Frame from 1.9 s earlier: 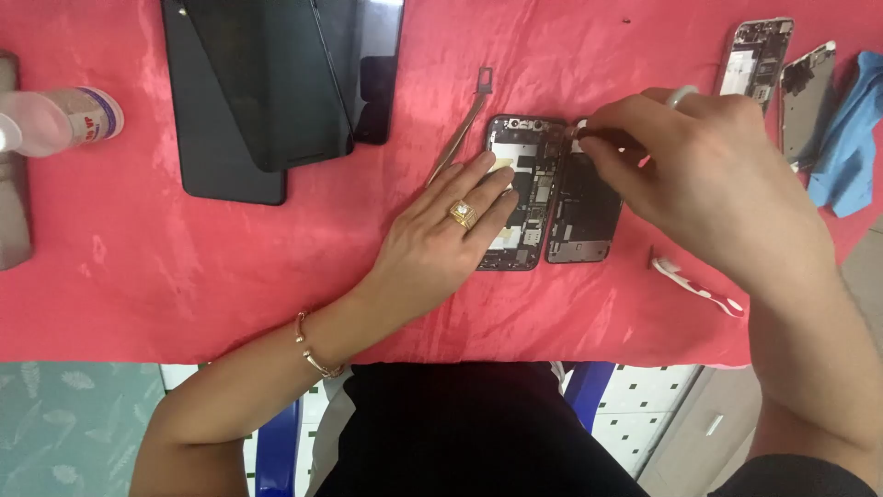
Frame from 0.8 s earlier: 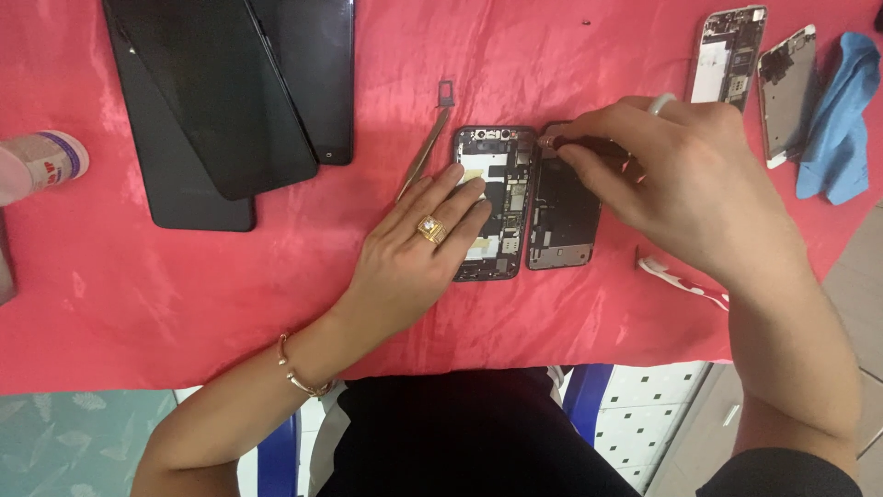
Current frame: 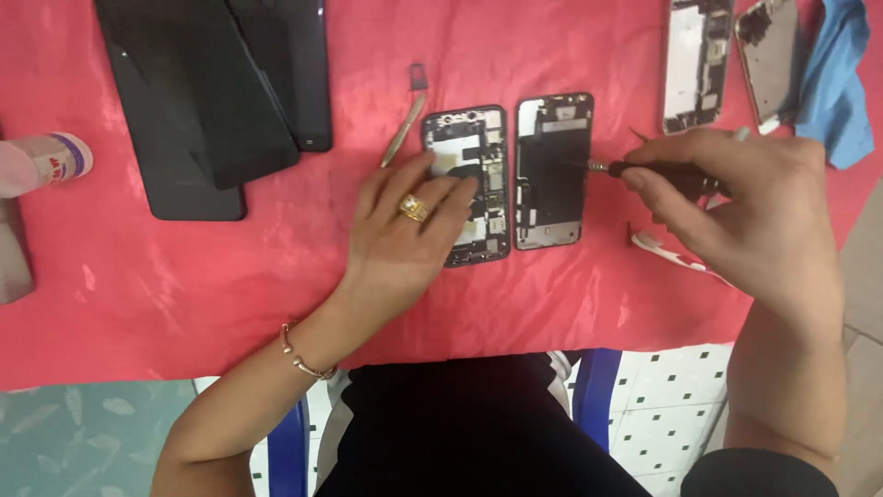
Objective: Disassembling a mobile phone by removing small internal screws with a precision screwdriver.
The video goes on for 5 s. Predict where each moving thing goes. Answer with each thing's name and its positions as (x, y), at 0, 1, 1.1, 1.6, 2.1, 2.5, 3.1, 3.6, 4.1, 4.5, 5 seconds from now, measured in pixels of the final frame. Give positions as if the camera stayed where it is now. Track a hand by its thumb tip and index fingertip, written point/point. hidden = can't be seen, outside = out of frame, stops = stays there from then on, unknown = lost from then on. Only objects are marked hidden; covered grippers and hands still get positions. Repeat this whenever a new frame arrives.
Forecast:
black precision screwdriver: (648, 174) (650, 245) (652, 247) (649, 258) (657, 275) (655, 293) (617, 304) (608, 307) (603, 311) (597, 311) (601, 329)
left hand: (462, 196)/(471, 182) (547, 252)/(548, 218) (550, 249)/(553, 218) (562, 255)/(567, 241) (562, 262)/(571, 255) (570, 289)/(572, 271) (540, 306)/(547, 286) (536, 307)/(549, 301) (539, 310)/(552, 308) (523, 313)/(532, 303) (529, 335)/(538, 317)
right hand: (631, 172)/(636, 160) (629, 236)/(636, 235) (632, 241)/(640, 237) (633, 257)/(635, 246) (644, 275)/(646, 263) (642, 299)/(644, 284) (609, 314)/(606, 300) (593, 310)/(594, 300) (587, 318)/(588, 299) (588, 318)/(588, 300) (594, 345)/(599, 316)

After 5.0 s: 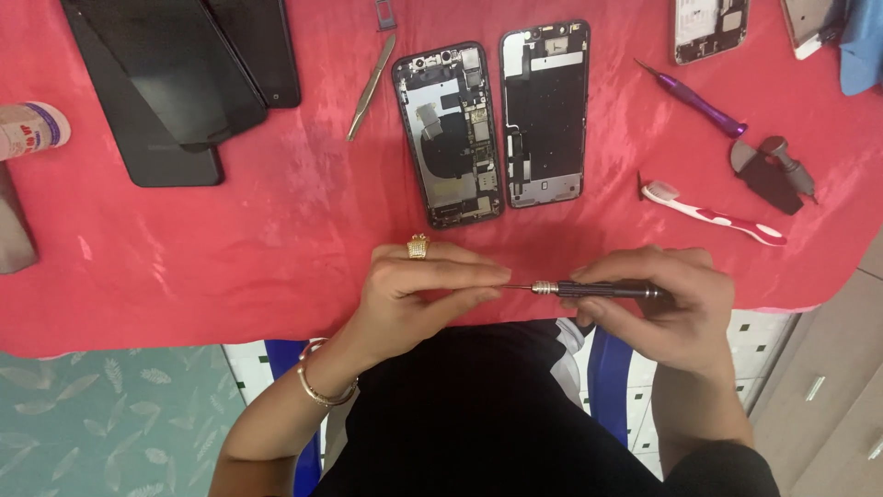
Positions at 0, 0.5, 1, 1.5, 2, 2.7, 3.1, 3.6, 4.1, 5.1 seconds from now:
black precision screwdriver: (585, 289) (593, 291) (596, 295) (574, 295) (565, 288) (583, 263) (580, 256) (576, 253) (577, 252) (533, 215)
opened black phone body with exposed circuit board: (448, 135) (448, 135) (448, 135) (448, 135) (448, 135) (447, 128) (452, 113) stops
left hand: (501, 295)/(507, 274) (511, 297)/(517, 274) (511, 301)/(522, 280) (494, 314)/(501, 290) (487, 308)/(493, 284) (442, 213)/(435, 192) (466, 237)/(460, 201) (464, 235)/(456, 201) (459, 234)/(451, 204) (440, 246)/(433, 211)
right hand: (577, 306)/(583, 274) (587, 305)/(588, 278) (589, 311)/(583, 280) (564, 314)/(560, 286) (552, 303)/(550, 278) (569, 272)/(569, 254) (569, 266)/(570, 246) (565, 265)/(569, 244) (566, 261)/(570, 244) (513, 223)/(524, 200)

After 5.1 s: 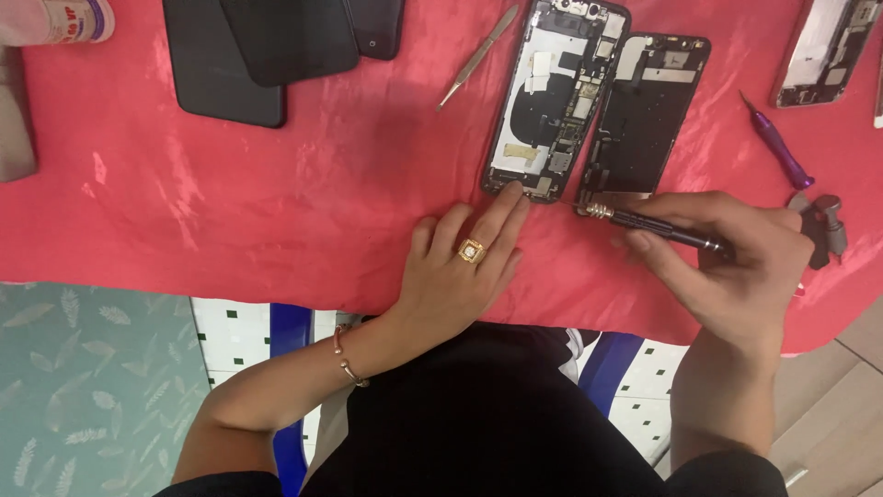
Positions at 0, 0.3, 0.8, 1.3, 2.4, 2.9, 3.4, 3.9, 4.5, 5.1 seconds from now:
black precision screwdriver: (651, 225) (652, 220) (647, 217) (627, 210) (555, 199) (550, 197) (546, 196) (544, 196) (542, 198) (507, 200)
left hand: (518, 237)/(523, 198) (517, 245)/(522, 207) (524, 245)/(525, 203) (515, 246)/(513, 208) (496, 229)/(507, 205) (500, 230)/(503, 204) (496, 228)/(502, 202) (498, 229)/(498, 202) (499, 232)/(498, 204) (482, 229)/(490, 211)
right hand: (627, 229)/(643, 207) (628, 226)/(644, 204) (626, 220)/(644, 200) (605, 212)/(616, 198) (542, 211)/(548, 185) (537, 211)/(543, 186) (534, 209)/(539, 186) (534, 209)/(538, 186) (528, 213)/(540, 189) (503, 205)/(558, 222)

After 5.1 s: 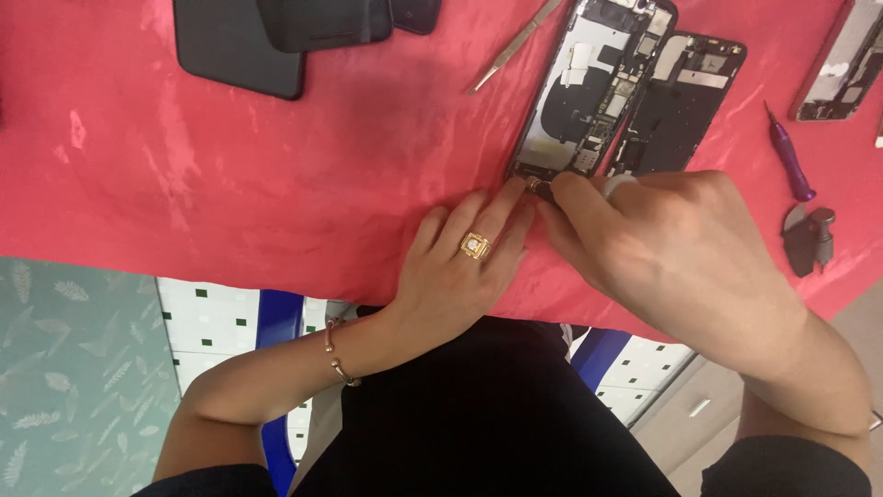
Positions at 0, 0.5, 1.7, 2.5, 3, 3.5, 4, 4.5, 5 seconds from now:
black precision screwdriver: (550, 196) (550, 196) (597, 203) (625, 201) (597, 199) (591, 195) (590, 195) (614, 199) (618, 200)
right hand: (546, 201)/(606, 223) (551, 196)/(606, 221) (582, 215)/(598, 193) (608, 203)/(617, 189) (582, 204)/(594, 184) (580, 201)/(592, 181) (582, 202)/(589, 185) (602, 199)/(609, 191) (603, 203)/(613, 191)

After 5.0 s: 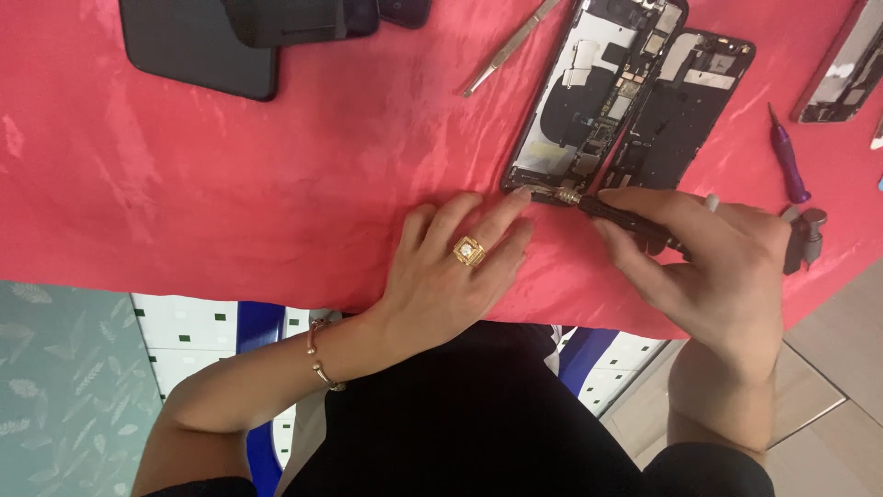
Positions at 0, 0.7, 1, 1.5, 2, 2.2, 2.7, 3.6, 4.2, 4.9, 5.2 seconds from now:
black precision screwdriver: (615, 215) (654, 252) (657, 255) (659, 258) (651, 260) (671, 263) (746, 264) (735, 252) (712, 214) (699, 192) (700, 186)
left hand: (514, 236)/(521, 223) (559, 231)/(547, 211) (564, 231)/(556, 217) (564, 233)/(561, 223) (553, 236)/(549, 232) (532, 224)/(533, 222) (725, 184)/(719, 194) (750, 144)/(780, 134) (645, 216)/(646, 205) (529, 200)/(512, 186) (535, 192)/(517, 192)
right hand: (599, 218)/(611, 206) (632, 256)/(652, 233) (637, 259)/(655, 239) (635, 261)/(651, 245) (634, 270)/(644, 250) (654, 271)/(665, 250) (743, 267)/(741, 248) (724, 250)/(736, 240) (696, 211)/(717, 206) (698, 193)/(716, 185) (701, 191)/(716, 181)

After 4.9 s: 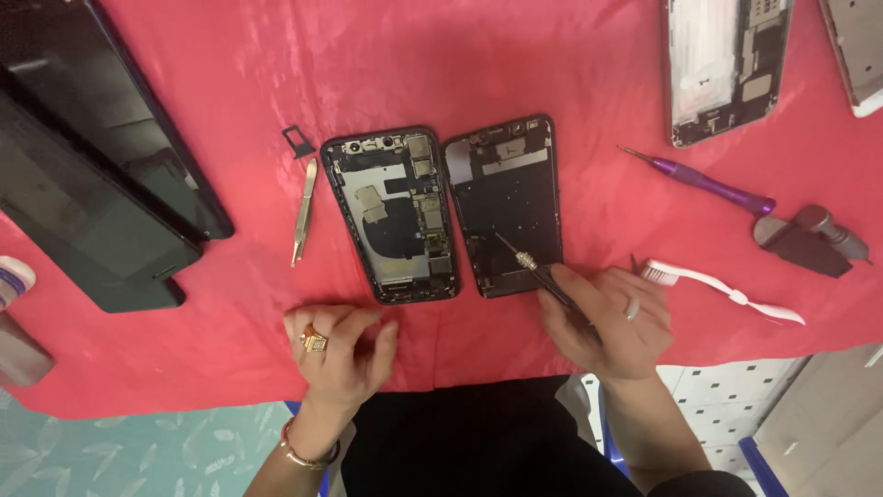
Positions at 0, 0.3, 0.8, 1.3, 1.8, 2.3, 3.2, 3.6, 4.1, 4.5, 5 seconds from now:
black precision screwdriver: (546, 282) (544, 277) (542, 274) (553, 291) (536, 385) (493, 420) (488, 472) (489, 468) (482, 453) (475, 435) (474, 440)
left hand: (392, 321)/(371, 314) (389, 317)/(377, 318) (387, 317)/(378, 314) (389, 329)/(382, 317) (426, 395)/(425, 364) (401, 416)/(416, 400) (405, 457)/(411, 439) (400, 462)/(410, 448) (400, 469)/(400, 451) (396, 463)/(392, 450) (390, 474)/(385, 461)
right hand: (549, 281)/(561, 272) (548, 281)/(562, 267) (545, 279)/(558, 266) (545, 293)/(558, 280) (522, 386)/(529, 365) (482, 416)/(488, 400) (470, 468)/(476, 453) (471, 470)/(484, 440) (474, 454)/(472, 432) (467, 443)/(468, 415) (460, 457)/(462, 415)

